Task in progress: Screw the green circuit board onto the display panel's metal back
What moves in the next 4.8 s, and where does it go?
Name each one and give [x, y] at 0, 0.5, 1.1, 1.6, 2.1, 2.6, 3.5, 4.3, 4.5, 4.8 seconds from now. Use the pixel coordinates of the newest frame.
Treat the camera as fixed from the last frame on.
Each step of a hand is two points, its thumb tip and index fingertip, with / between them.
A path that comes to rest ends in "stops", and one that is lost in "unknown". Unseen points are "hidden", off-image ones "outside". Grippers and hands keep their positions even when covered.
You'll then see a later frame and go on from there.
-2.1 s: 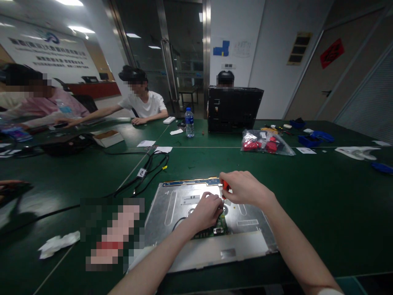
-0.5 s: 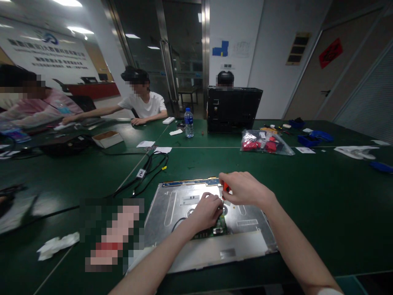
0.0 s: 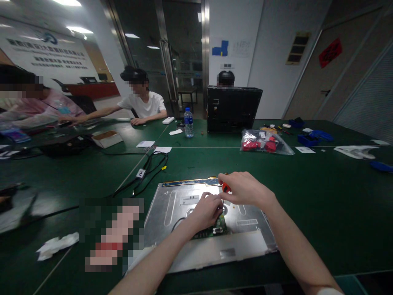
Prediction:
orange and black screwdriver: [226, 190] [225, 191] [225, 190] [225, 190] [225, 190] [225, 190] [230, 183] [241, 190] [245, 197] [239, 204]
left hand: [218, 210]/[220, 211] [219, 210]/[220, 211] [220, 209]/[221, 210] [219, 209]/[221, 211] [218, 209]/[220, 212] [219, 211]/[220, 211] [202, 183]/[204, 183] [190, 199]/[191, 202] [187, 206]/[188, 210] [189, 229]/[191, 232]
right hand: [220, 193]/[222, 187] [219, 191]/[222, 187] [223, 188]/[222, 185] [222, 190]/[221, 185] [223, 191]/[222, 186] [222, 191]/[222, 186] [227, 183]/[228, 178] [237, 190]/[240, 189] [244, 194]/[246, 194] [239, 201]/[240, 202]

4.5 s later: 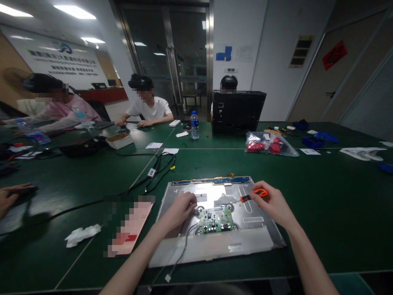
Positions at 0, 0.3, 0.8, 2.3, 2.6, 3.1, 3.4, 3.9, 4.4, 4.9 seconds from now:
orange and black screwdriver: [251, 196] [244, 202] [238, 210] [241, 210] [242, 211] [242, 211] [241, 213] [238, 213] [236, 210] [225, 210]
left hand: [195, 204]/[195, 208] [196, 226]/[199, 229] [200, 230]/[204, 230] [199, 232]/[202, 230] [199, 233]/[202, 230] [200, 231]/[203, 229] [201, 232]/[203, 231] stops
right hand: [249, 192]/[251, 193] [245, 199]/[246, 200] [239, 206]/[240, 208] [242, 208]/[243, 209] [242, 208]/[244, 210] [243, 208]/[244, 209] [243, 209]/[244, 209] [240, 209]/[241, 209] [236, 206]/[240, 203] [223, 208]/[226, 208]

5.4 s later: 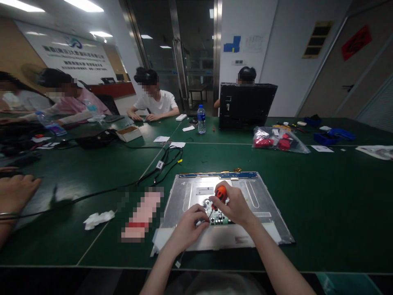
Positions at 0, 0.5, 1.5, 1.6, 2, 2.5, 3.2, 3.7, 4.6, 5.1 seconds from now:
right hand: [210, 198]/[215, 196] [218, 197]/[218, 190] [220, 197]/[222, 190] [220, 196]/[222, 191] [217, 200]/[220, 192] [213, 206]/[213, 192] [216, 203]/[217, 189] [215, 204]/[215, 189] [212, 208]/[214, 191] [214, 208]/[214, 192]

